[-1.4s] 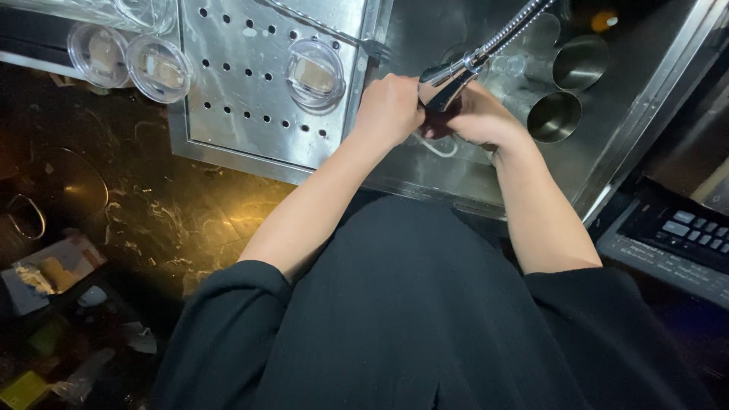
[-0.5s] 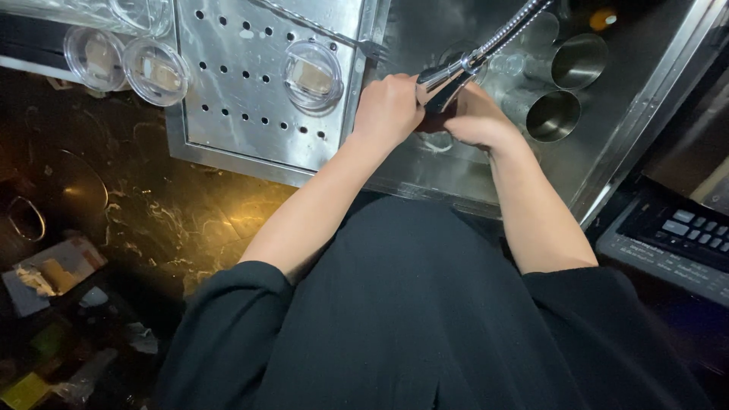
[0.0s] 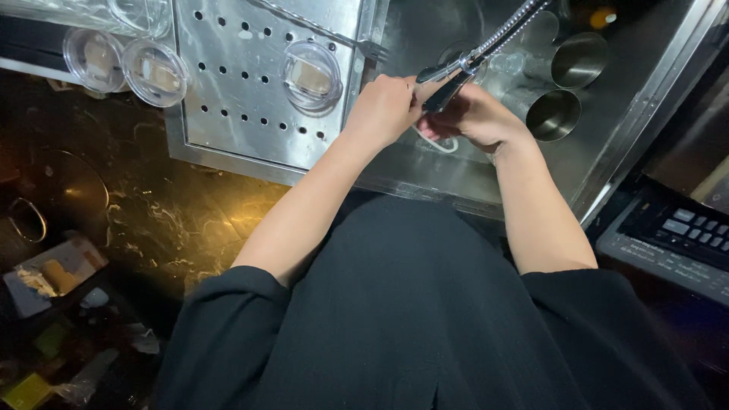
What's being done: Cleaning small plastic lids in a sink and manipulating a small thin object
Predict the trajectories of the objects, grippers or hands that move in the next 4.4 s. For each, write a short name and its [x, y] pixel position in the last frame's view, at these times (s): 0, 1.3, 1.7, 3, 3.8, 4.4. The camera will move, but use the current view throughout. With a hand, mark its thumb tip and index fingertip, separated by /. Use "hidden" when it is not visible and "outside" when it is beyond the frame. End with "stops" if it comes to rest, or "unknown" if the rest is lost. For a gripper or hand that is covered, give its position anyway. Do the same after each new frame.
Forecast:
translucent silicone gasket ring: [436, 136] [449, 174] [457, 172] [439, 159] [447, 204] [446, 203]
left hand: [410, 104]/[405, 107] [427, 151]/[442, 146] [436, 152]/[440, 153] [422, 144]/[417, 155] [436, 185]/[435, 184] [446, 185]/[445, 180]
right hand: [428, 116]/[420, 121] [471, 171]/[460, 146] [464, 165]/[455, 147] unknown

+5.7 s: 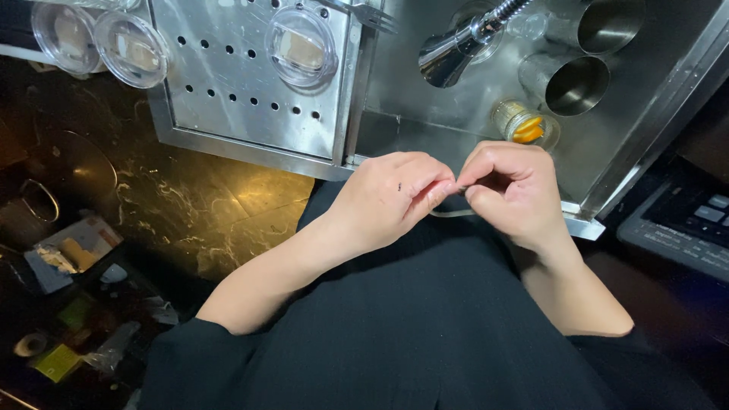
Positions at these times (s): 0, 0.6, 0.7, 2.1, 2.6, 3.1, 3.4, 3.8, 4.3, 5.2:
translucent silicone gasket ring: [453, 202] [451, 207] [451, 206] [451, 208] [451, 207] [454, 209] [452, 209] [446, 206] [453, 195] [426, 185]
left hand: [451, 184]/[451, 184] [452, 184]/[449, 191] [453, 183]/[450, 189] [457, 191]/[451, 188] [453, 186]/[451, 182] [454, 189]/[451, 183] [453, 187]/[448, 183] [452, 187]/[445, 183] [449, 185]/[453, 158] [435, 158]/[438, 156]
right hand: [464, 187]/[460, 192] [463, 196]/[462, 202] [464, 199]/[460, 207] [458, 201]/[456, 206] [459, 203]/[459, 213] [461, 202]/[458, 214] [461, 203]/[455, 215] [468, 205]/[459, 223] [475, 171]/[458, 188] [478, 176]/[483, 172]

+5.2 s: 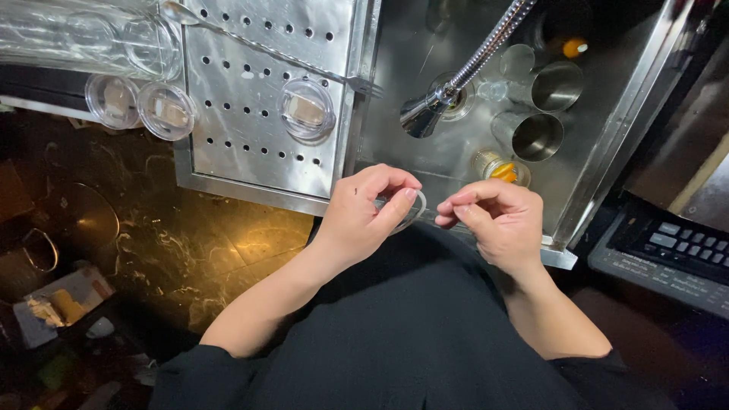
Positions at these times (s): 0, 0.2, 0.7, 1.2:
translucent silicone gasket ring: [407, 211] [400, 223] [374, 238] [374, 232]
left hand: [413, 188]/[416, 187] [413, 190]/[417, 190] [398, 208]/[409, 214] [404, 203]/[411, 207]
right hand: [452, 205]/[455, 202] [450, 206]/[452, 200] [442, 208]/[443, 200] [436, 217]/[432, 217]

